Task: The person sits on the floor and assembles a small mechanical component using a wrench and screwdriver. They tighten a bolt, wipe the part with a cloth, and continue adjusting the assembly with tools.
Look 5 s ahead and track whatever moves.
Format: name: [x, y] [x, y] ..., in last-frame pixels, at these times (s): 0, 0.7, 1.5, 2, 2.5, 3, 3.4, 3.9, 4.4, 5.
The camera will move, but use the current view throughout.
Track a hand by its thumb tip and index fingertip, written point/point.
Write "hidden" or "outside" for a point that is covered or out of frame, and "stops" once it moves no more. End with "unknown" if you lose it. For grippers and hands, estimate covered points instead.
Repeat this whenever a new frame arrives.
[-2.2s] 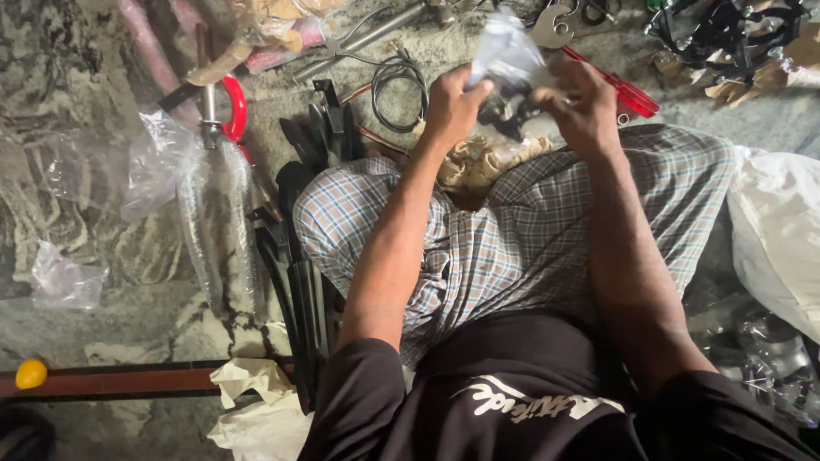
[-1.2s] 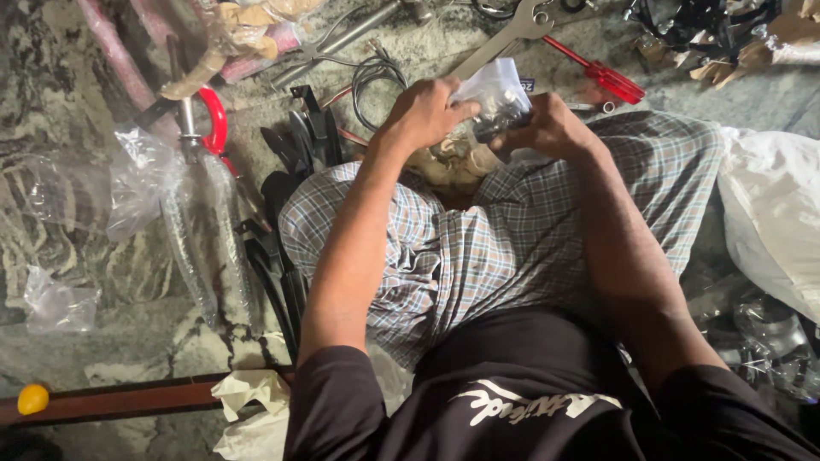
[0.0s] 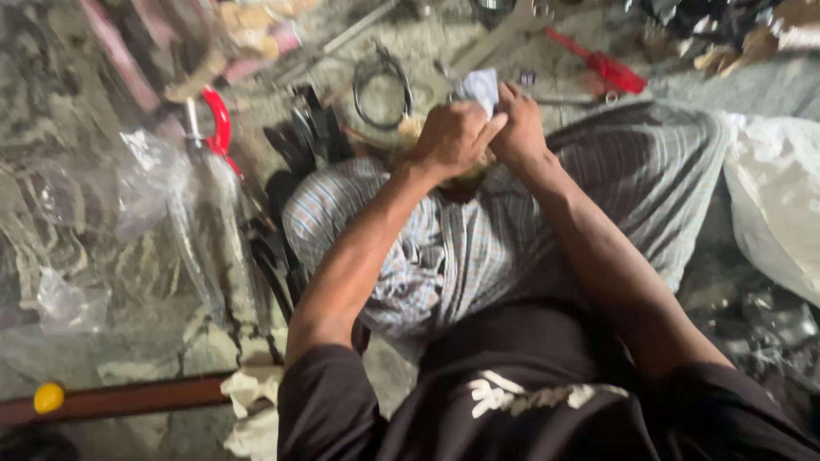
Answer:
clear plastic bag: [478, 90] [507, 64] [487, 102] [477, 101] [483, 130] [499, 125] [503, 137] [545, 105] [514, 84] [489, 89]
black brake lever: [492, 101] [495, 83] hidden hidden hidden hidden hidden hidden [511, 116] [494, 118]
left hand: [504, 135]/[482, 142] [478, 82]/[467, 54] [475, 100]/[478, 87] [459, 87]/[464, 65] [461, 103]/[472, 99] [511, 109]/[506, 90] [501, 105]/[494, 109] [522, 144]/[501, 149] [506, 119]/[496, 100] [488, 100]/[490, 87]
right hand: [485, 118]/[495, 107] [502, 90]/[502, 95] [500, 97]/[489, 82] [498, 107]/[496, 100] [504, 101]/[507, 99] [510, 89]/[514, 86] [505, 98]/[502, 96] [549, 55]/[552, 62] [544, 49]/[541, 55] [506, 94]/[498, 75]

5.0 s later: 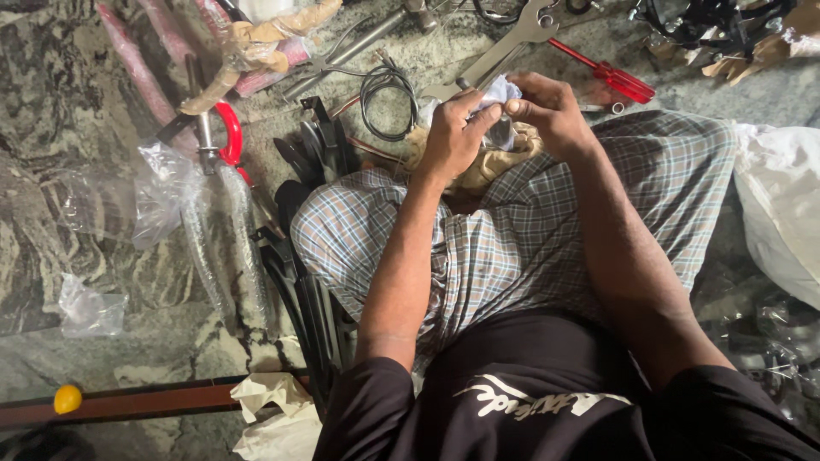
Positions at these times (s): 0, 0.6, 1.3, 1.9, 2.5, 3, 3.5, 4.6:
clear plastic bag: [497, 100] [493, 107] [499, 83] [513, 69] [499, 99] [465, 97] [465, 111] [485, 112]
black brake lever: [502, 128] [497, 124] [491, 120] [511, 132] [499, 125] [491, 108] hidden [504, 115]
left hand: [496, 111]/[499, 98] [465, 93]/[466, 91] [476, 98]/[490, 77] [490, 106]/[503, 99] [478, 96]/[474, 91] [433, 74]/[438, 82] [430, 78]/[429, 74] [486, 100]/[480, 93]
right hand: [514, 105]/[506, 85] [515, 103]/[518, 110] [550, 91]/[538, 116] [535, 91]/[548, 53] [510, 97]/[520, 94] [488, 115]/[496, 103] [512, 101]/[512, 95] [514, 92]/[508, 97]

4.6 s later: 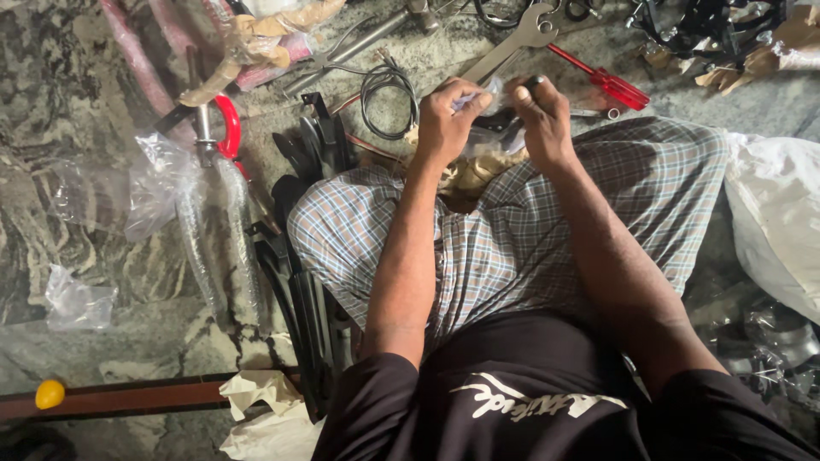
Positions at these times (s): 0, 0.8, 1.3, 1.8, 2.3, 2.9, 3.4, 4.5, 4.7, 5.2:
clear plastic bag: [487, 109] [553, 52] [511, 72] [411, 40] [538, 66] hidden hidden hidden hidden hidden
black brake lever: [506, 113] [561, 65] [617, 55] [477, 120] [497, 121] [495, 115] [489, 110] [535, 82] [537, 65] [531, 50]
black brake lever: hidden hidden [610, 65] [464, 129] hidden hidden [484, 119] [384, 84] [444, 68] [487, 89]
left hand: [489, 97]/[482, 90] [486, 100]/[488, 83] [455, 94]/[457, 98] [428, 86]/[419, 64] [504, 117]/[503, 101] [502, 130]/[472, 98] [497, 123]/[472, 89] [347, 61]/[352, 60] [447, 69]/[444, 57] [491, 98]/[456, 47]
right hand: [516, 90]/[510, 94] [597, 71]/[591, 44] [707, 46]/[677, 46] [523, 80]/[513, 84] [563, 86]/[560, 56] outside [503, 74]/[509, 57] [535, 116]/[538, 123] [535, 97]/[542, 91] [516, 108]/[528, 67]

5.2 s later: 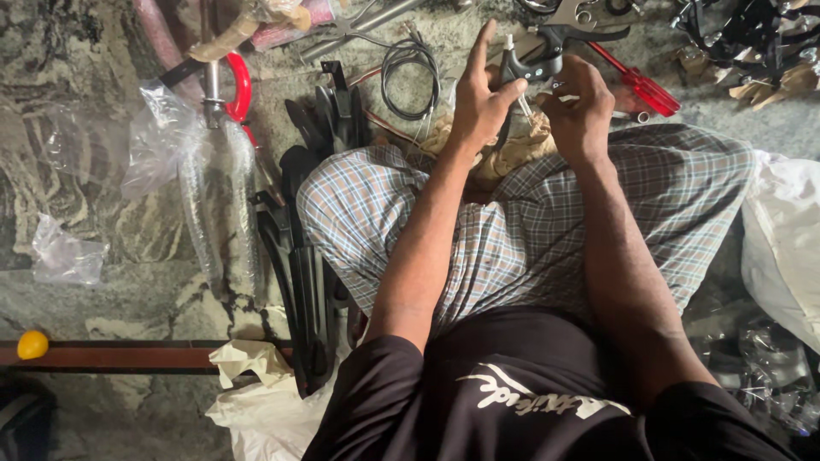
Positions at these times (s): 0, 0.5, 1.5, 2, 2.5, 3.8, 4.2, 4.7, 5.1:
black brake lever: [566, 41] [561, 47] [555, 37] [562, 35] [569, 34] [529, 80] [485, 68] [471, 15] [452, 24]
black brake lever: [518, 77] [519, 87] [475, 115] stops
paper-wrapped black handlebar: [254, 15] [254, 15] [254, 15] [260, 6] outside [425, 160] stops
crumpled brown paper: [510, 151] [510, 151] [510, 151] [510, 151] [510, 151] [510, 151] [510, 151] [494, 167] [486, 196]
left hand: [519, 88]/[489, 29] [523, 102]/[519, 83] [345, 123]/[332, 107] outside outside [521, 132]/[516, 99] [475, 78]/[481, 70] [452, 46]/[454, 26] [437, 46]/[439, 26]
right hand: [541, 101]/[561, 59] [528, 114]/[536, 82] [538, 60]/[553, 70] [547, 57]/[550, 66] [536, 64]/[547, 54] [524, 99]/[536, 103] [553, 84]/[549, 75] [507, 163]/[504, 150] [506, 229]/[485, 223]

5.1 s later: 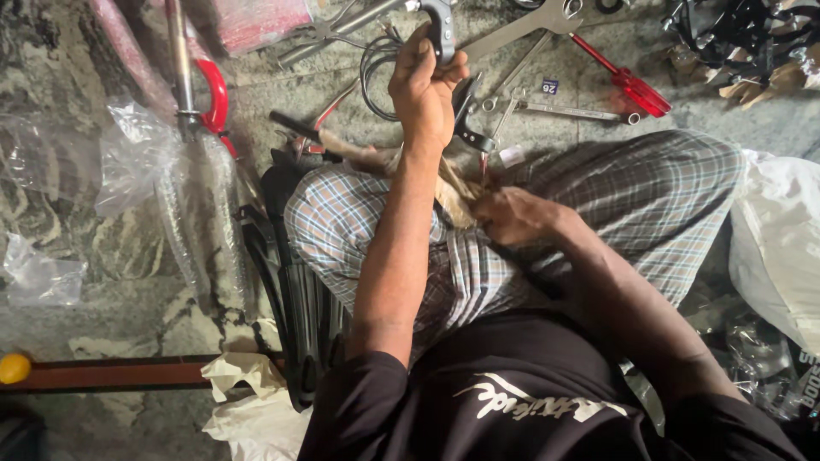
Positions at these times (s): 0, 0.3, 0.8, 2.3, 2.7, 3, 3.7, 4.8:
black brake lever: [441, 26] [446, 26] [464, 13] [497, 29] [462, 18] [484, 17] [484, 10] [509, 25]
T-handle wrench with red grip: [488, 147] [488, 147] [501, 125] [533, 48] [548, 59] [553, 55] [608, 24] [572, 39]
crumpled brown paper: [477, 199] [489, 205] [482, 188] [509, 121] [524, 132] [521, 133] [530, 113] [531, 107]
left hand: [426, 48]/[428, 27] [427, 46]/[436, 33] [446, 45]/[454, 33] [480, 42]/[480, 31] [446, 33]/[449, 34] [465, 38]/[466, 34] [466, 35]/[468, 33] [490, 47]/[492, 34]
right hand: [497, 231]/[476, 225] [484, 191]/[476, 196] [489, 151]/[498, 153] [556, 64]/[554, 65] [537, 88]/[529, 69] [538, 100]/[536, 88] [584, 81]/[592, 54] [567, 56]/[578, 69]

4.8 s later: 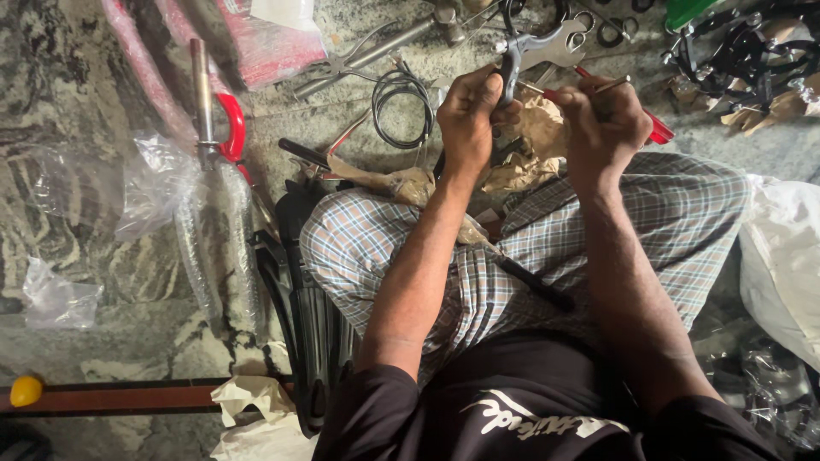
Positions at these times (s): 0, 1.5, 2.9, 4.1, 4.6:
black brake lever: [511, 61] [519, 78] [478, 66] [518, 72] [505, 69]
T-handle wrench with red grip: [559, 97] [544, 119] [611, 110] [562, 105] [547, 115]
crumpled brown paper: [532, 143] [524, 152] [541, 117] [534, 136] [533, 131]
left hand: [493, 83]/[496, 69] [500, 90]/[501, 91] [464, 71]/[462, 77] [504, 89]/[503, 71] [494, 83]/[494, 68]
right hand: [568, 91]/[579, 103] [543, 117]/[545, 110] [628, 82]/[632, 67] [570, 103]/[569, 91] [538, 128]/[538, 118]

